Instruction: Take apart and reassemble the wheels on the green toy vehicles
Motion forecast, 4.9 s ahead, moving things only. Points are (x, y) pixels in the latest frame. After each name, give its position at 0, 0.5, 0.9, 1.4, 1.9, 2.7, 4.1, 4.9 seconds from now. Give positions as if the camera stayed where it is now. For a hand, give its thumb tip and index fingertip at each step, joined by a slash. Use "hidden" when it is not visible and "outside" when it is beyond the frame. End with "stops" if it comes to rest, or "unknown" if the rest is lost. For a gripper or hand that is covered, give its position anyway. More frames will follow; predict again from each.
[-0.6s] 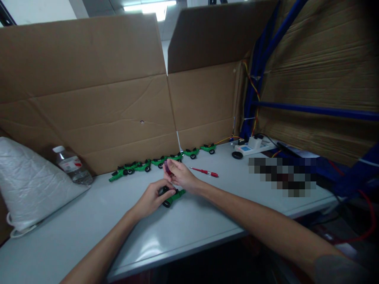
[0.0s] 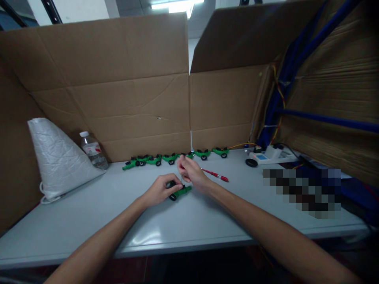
left hand: (183, 187)/(182, 188) (182, 187)/(181, 188) (182, 187)/(182, 188) (182, 185)/(181, 186) (181, 186)/(182, 184) (181, 183)/(180, 184) (179, 184)/(181, 184) (178, 183)/(176, 184)
right hand: (181, 156)/(181, 167) (179, 159)/(175, 166) (178, 159)/(176, 162) (177, 160)/(173, 161) (174, 163)/(174, 162) (175, 162)/(173, 163) (176, 161)/(173, 163) (180, 158)/(179, 159)

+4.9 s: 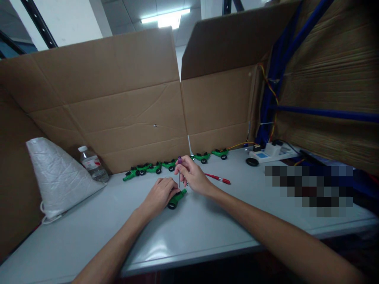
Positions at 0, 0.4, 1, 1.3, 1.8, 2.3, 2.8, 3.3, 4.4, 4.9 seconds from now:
right hand: (178, 166)/(178, 166) (179, 164)/(179, 166) (176, 170)/(177, 168) (174, 177)/(174, 173) (173, 177)/(174, 172) (174, 168)/(171, 172) (171, 171)/(174, 175) (173, 171)/(171, 173) (172, 174)/(174, 178) (170, 176)/(174, 176)

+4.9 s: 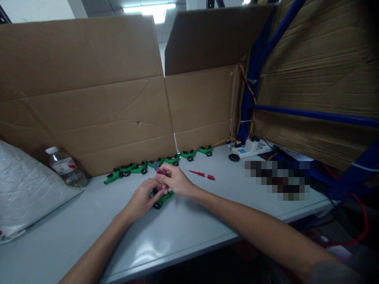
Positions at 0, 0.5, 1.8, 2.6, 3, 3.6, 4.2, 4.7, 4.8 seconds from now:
green toy vehicle: (160, 199) (161, 196) (161, 197) (162, 195) (162, 190) (163, 193) stops
purple-handled screwdriver: (158, 170) (159, 171) (161, 170) (158, 205) (158, 254) (165, 166) (168, 166) (166, 169) (166, 169)
right hand: (154, 177)/(159, 176) (154, 177)/(162, 175) (158, 176)/(154, 173) (157, 172)/(155, 174) (163, 264)/(158, 257) (160, 168)/(162, 175) (162, 166)/(164, 170) (160, 171)/(165, 173) (160, 171)/(165, 174)

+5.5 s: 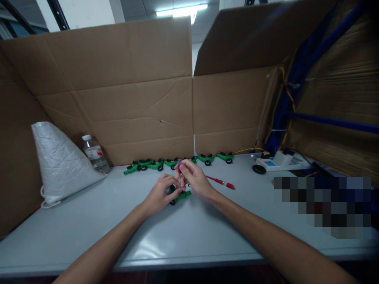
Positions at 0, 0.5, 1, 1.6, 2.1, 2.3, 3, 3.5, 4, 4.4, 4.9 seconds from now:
green toy vehicle: (178, 196) (176, 197) (177, 197) (175, 196) (175, 196) (174, 194) (175, 193) (169, 195) stops
purple-handled screwdriver: (181, 169) (177, 169) (179, 169) (180, 170) (182, 169) (188, 166) (183, 169) (178, 177) (178, 177) (188, 165) (191, 167)
left hand: (182, 191)/(182, 191) (182, 191)/(181, 193) (181, 192)/(181, 193) (179, 189)/(176, 191) (179, 188)/(177, 190) (178, 187)/(175, 189) (175, 184)/(173, 189) (173, 183)/(169, 191) (174, 184)/(167, 192) (175, 182)/(174, 184) (171, 181)/(170, 178)
right hand: (179, 168)/(178, 169) (177, 173)/(177, 173) (175, 175)/(179, 179) (177, 176)/(179, 176) (178, 174)/(180, 173) (184, 167)/(185, 168) (182, 174)/(181, 177) (178, 182)/(178, 185) (179, 182)/(178, 185) (190, 169)/(187, 171) (187, 172)/(189, 169)

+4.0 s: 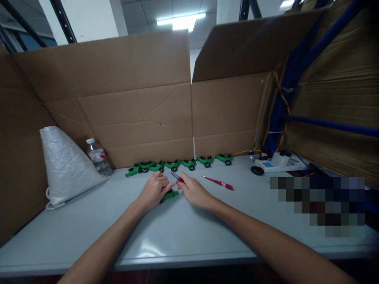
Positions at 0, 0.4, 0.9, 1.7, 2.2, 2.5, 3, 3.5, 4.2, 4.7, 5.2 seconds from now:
green toy vehicle: (168, 195) (169, 193) (168, 194) (169, 193) (172, 202) (178, 207) (177, 205) (176, 202) stops
purple-handled screwdriver: (178, 178) (188, 166) (191, 169) (187, 178) (188, 172) (190, 166) (185, 175) (185, 175) (180, 178) (179, 175) (181, 174)
left hand: (175, 185)/(168, 193) (176, 183)/(174, 185) (171, 182)/(171, 179) (171, 183)/(167, 177) (175, 193)/(177, 188) (184, 199)/(182, 192) (184, 202)/(180, 197) (182, 198)/(183, 195) (183, 197)/(183, 198) stops
right hand: (179, 183)/(178, 186) (189, 170)/(187, 172) (187, 173)/(188, 171) (187, 183)/(188, 181) (186, 174)/(189, 176) (188, 165)/(187, 173) (179, 177)/(179, 170) (180, 178)/(179, 170) (174, 183)/(181, 182) (175, 179)/(175, 177) (178, 178)/(181, 180)

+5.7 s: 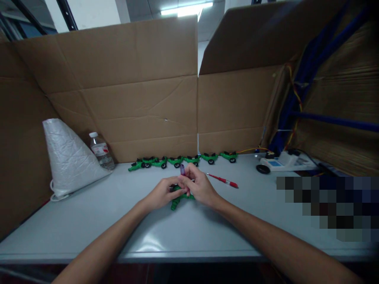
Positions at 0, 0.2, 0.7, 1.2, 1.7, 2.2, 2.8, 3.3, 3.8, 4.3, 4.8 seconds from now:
right hand: (179, 177)/(184, 179) (181, 175)/(180, 181) (180, 175)/(181, 182) (180, 176)/(188, 178) (181, 176)/(181, 179) (180, 178)/(188, 177) (182, 173)/(181, 170) (181, 172)/(177, 169) (183, 167)/(181, 174) (183, 166)/(182, 171) (181, 169)/(178, 171)

